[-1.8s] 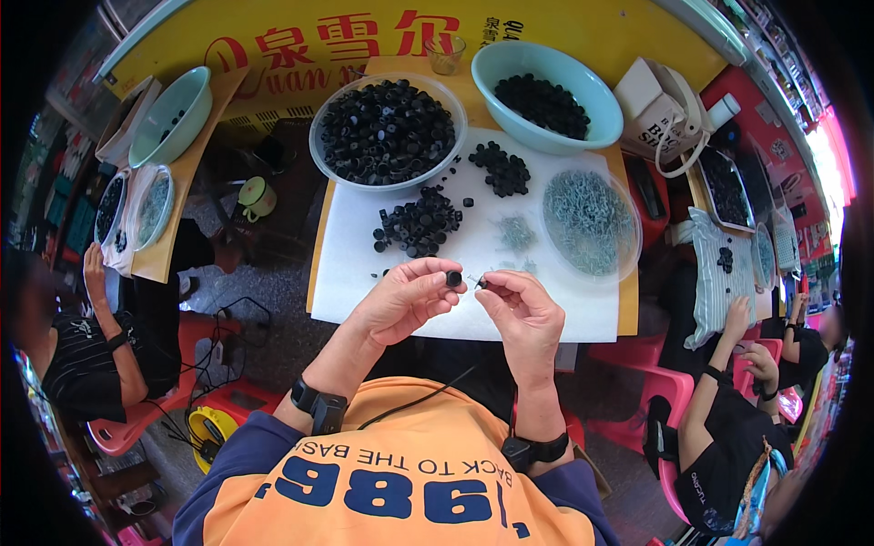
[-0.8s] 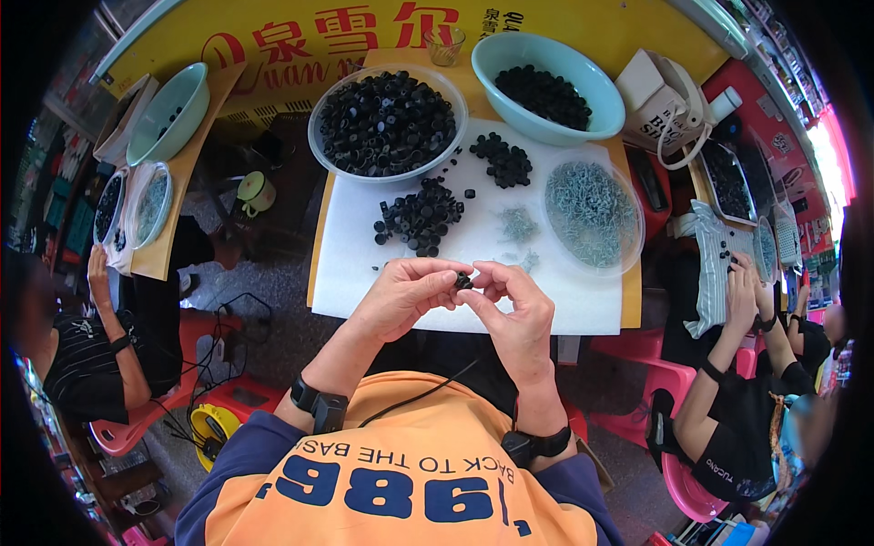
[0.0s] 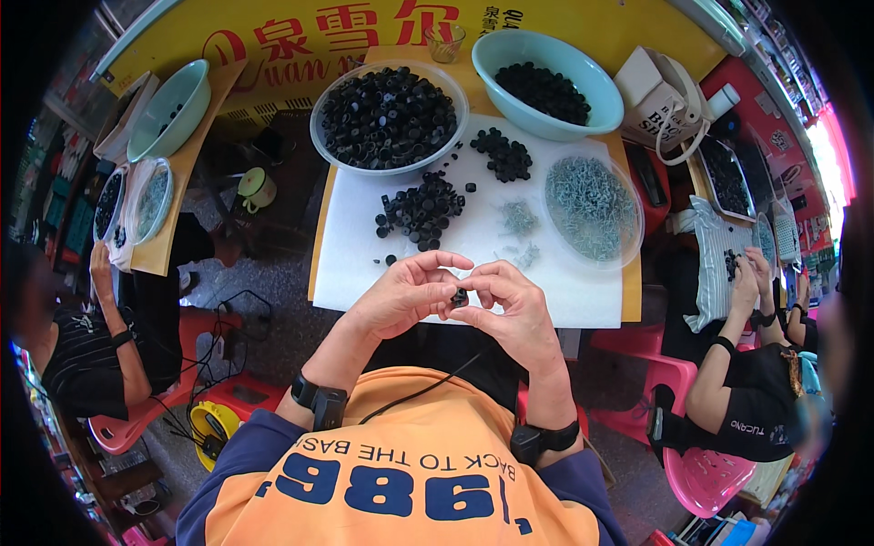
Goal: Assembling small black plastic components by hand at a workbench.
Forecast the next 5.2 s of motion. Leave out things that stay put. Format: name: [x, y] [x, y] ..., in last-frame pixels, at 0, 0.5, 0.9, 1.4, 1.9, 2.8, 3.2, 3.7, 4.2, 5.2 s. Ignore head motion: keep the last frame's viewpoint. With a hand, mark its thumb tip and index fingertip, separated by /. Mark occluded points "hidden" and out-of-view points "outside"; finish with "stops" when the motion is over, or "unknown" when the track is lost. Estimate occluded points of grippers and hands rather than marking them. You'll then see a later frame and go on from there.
black plastic cap: [459, 295] [457, 298] [456, 300] [463, 307] [464, 307] [457, 308] [458, 306] [467, 304] [462, 274] [461, 279]
small black insert with spring: [460, 299] [458, 301] [460, 302] [466, 309] [467, 308] hidden hidden [476, 305] [481, 281] [485, 282]
left hand: [451, 283]/[464, 263] [450, 291]/[463, 262] [451, 293]/[464, 263] [458, 298]/[472, 272] [458, 300]/[473, 269] [453, 299]/[463, 270] [454, 297]/[464, 273] [462, 294]/[467, 266] [451, 266]/[467, 256] [449, 273]/[465, 265]
right hand: [454, 312]/[457, 284] [452, 313]/[455, 289] [453, 310]/[455, 287] [458, 318]/[462, 292] [460, 321]/[462, 293] [455, 321]/[456, 300] [456, 316]/[459, 293] [463, 312]/[468, 289] [477, 290]/[482, 271] [480, 292]/[488, 275]

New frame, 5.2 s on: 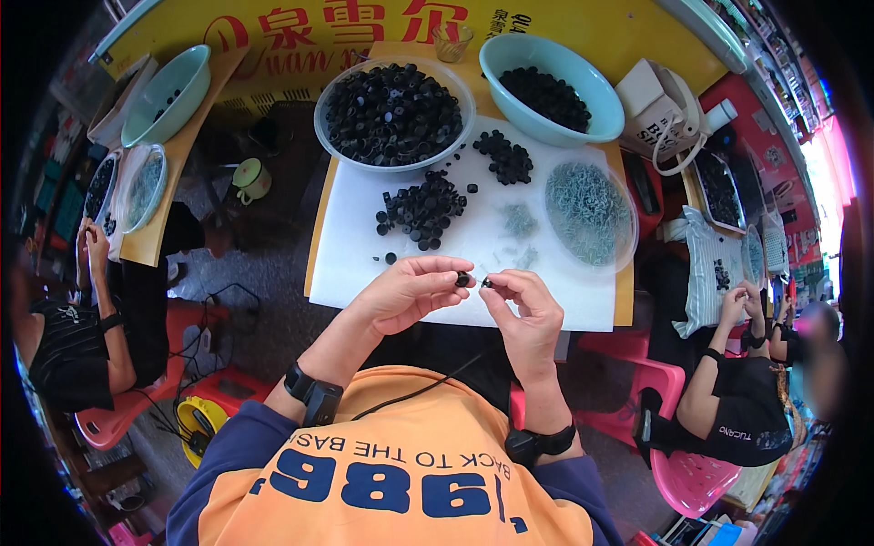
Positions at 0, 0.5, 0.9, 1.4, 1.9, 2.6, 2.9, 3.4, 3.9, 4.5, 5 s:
black plastic cap: [462, 278] [460, 277] [462, 278] [461, 281] [461, 283] [461, 295] [459, 301] [461, 303] [461, 309] [505, 292] [512, 280]
small black insert with spring: [486, 283] [476, 280] [469, 282] [471, 286] [466, 289] [463, 298] [461, 304] [463, 304] [463, 309] [505, 292] [512, 280]
left hand: [451, 272]/[466, 265] [444, 272]/[458, 265] [449, 278]/[458, 265] [448, 279]/[459, 273] [449, 281]/[458, 273] [451, 291]/[458, 273] [449, 294]/[461, 272] [450, 301]/[464, 277] [454, 302]/[466, 277] [442, 263]/[458, 256] [483, 288]/[493, 254]
right hand: [481, 292]/[490, 276] [472, 288]/[481, 273] [467, 290]/[475, 276] [470, 293]/[478, 279] [466, 296]/[473, 283] [458, 310]/[464, 275] [454, 318]/[456, 286] [455, 315]/[458, 293] [452, 319]/[458, 295] [501, 298]/[493, 290] [528, 284]/[497, 275]

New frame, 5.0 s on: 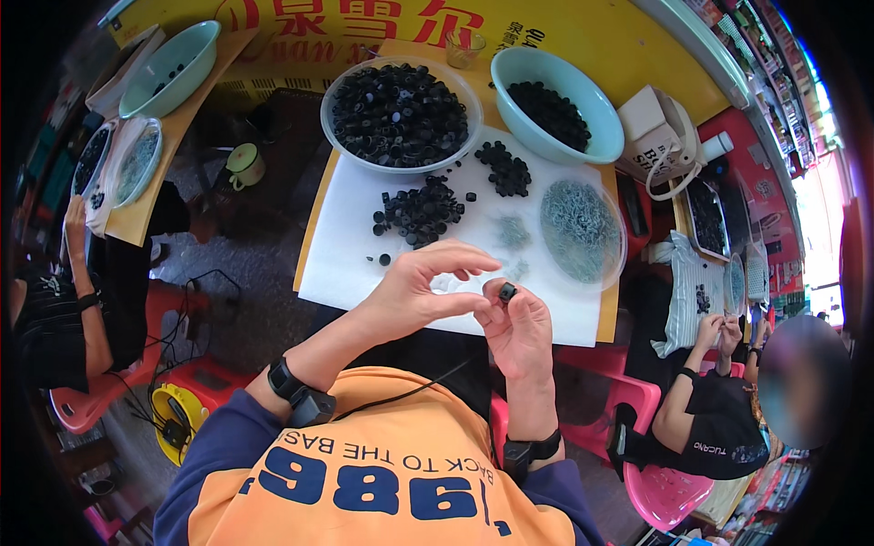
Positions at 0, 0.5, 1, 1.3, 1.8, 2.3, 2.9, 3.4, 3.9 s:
black plastic cap: [507, 291] [483, 298] [471, 285] [468, 283] [475, 299] [469, 300] [467, 313] [472, 306] [469, 304]
small black insert with spring: [507, 291] [484, 298] [474, 286] [470, 284] [476, 300] [471, 301] [469, 314] [474, 308] [471, 305]
left hand: [479, 297]/[491, 264] [470, 308]/[482, 287] [461, 297]/[468, 280] [458, 289]/[460, 277] [452, 283]/[467, 282] [459, 298]/[468, 288] [453, 319]/[467, 301] [461, 314]/[477, 289] [456, 304]/[472, 287]
right hand: [522, 296]/[492, 285] [504, 290]/[471, 288] [480, 292]/[469, 291] [462, 309]/[478, 285] [470, 308]/[484, 290] [466, 310]/[478, 291] [466, 318]/[478, 311] [470, 314]/[484, 303] [466, 314]/[480, 303]

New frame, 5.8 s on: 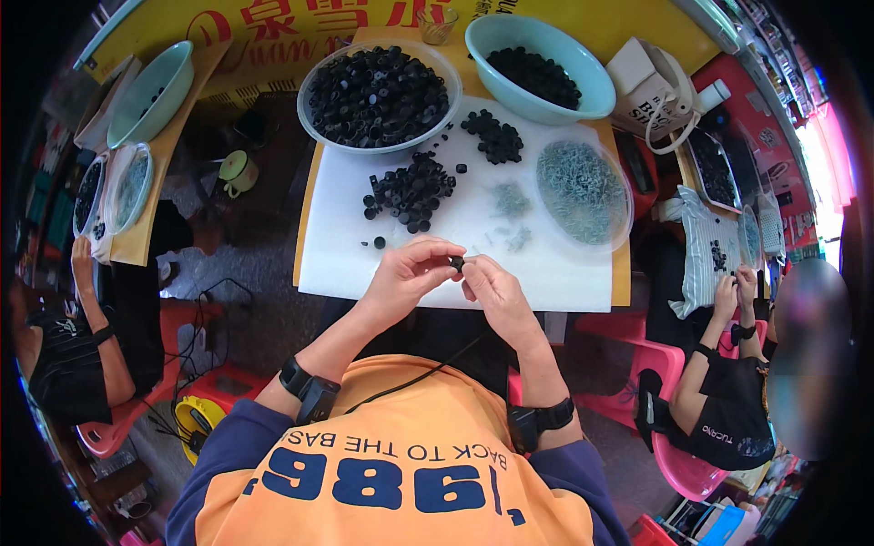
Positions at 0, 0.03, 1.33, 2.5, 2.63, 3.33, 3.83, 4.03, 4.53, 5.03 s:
black plastic cap: [456, 262] [456, 263] [461, 281] hidden hidden hidden hidden hidden [446, 318] [429, 315]
small black insert with spring: [459, 263] [459, 264] hidden hidden hidden [478, 280] [477, 280] [474, 287] [466, 304] [463, 297]
left hand: [450, 270]/[461, 250] [451, 271]/[462, 251] [453, 284]/[459, 275] [454, 274]/[455, 269] [454, 274]/[453, 268] [463, 275]/[462, 274] [465, 269]/[466, 276] [461, 271]/[463, 280] [453, 295]/[458, 309] [434, 300]/[437, 291]
right hand: [461, 270]/[456, 270] [460, 271]/[456, 269] [453, 297]/[466, 281] [453, 282]/[466, 286] [453, 281]/[464, 286] [464, 286]/[485, 282] [475, 294]/[480, 280] [475, 294]/[483, 280] [473, 306]/[464, 294] [470, 296]/[462, 284]

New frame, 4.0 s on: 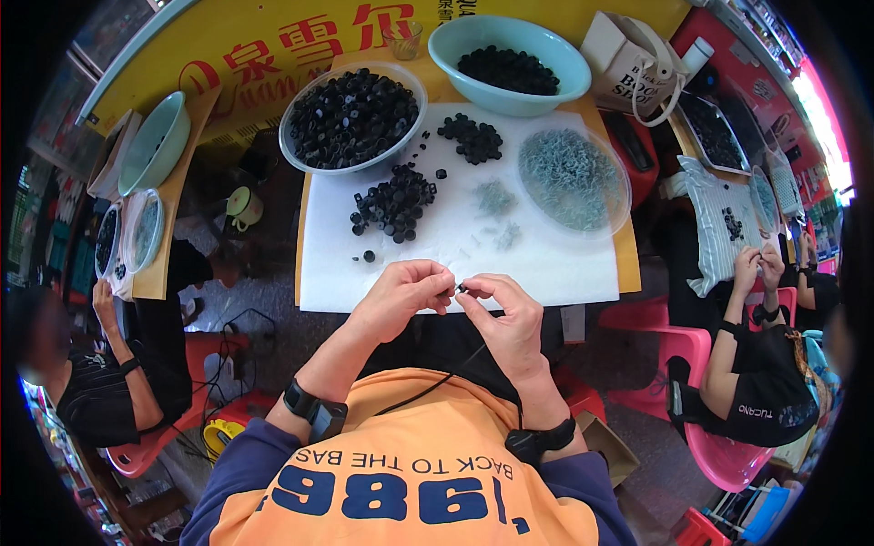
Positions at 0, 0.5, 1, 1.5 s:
black plastic cap: hidden [438, 322] [421, 320] [404, 318]
small black insert with spring: [462, 288] [456, 306] [454, 300] [449, 301]
left hand: [448, 274]/[452, 282] [441, 298]/[449, 312] [423, 305]/[427, 296] [431, 310]/[435, 297]
right hand: [463, 295]/[469, 280] [463, 307]/[453, 297] [460, 297]/[451, 287] [456, 297]/[448, 290]

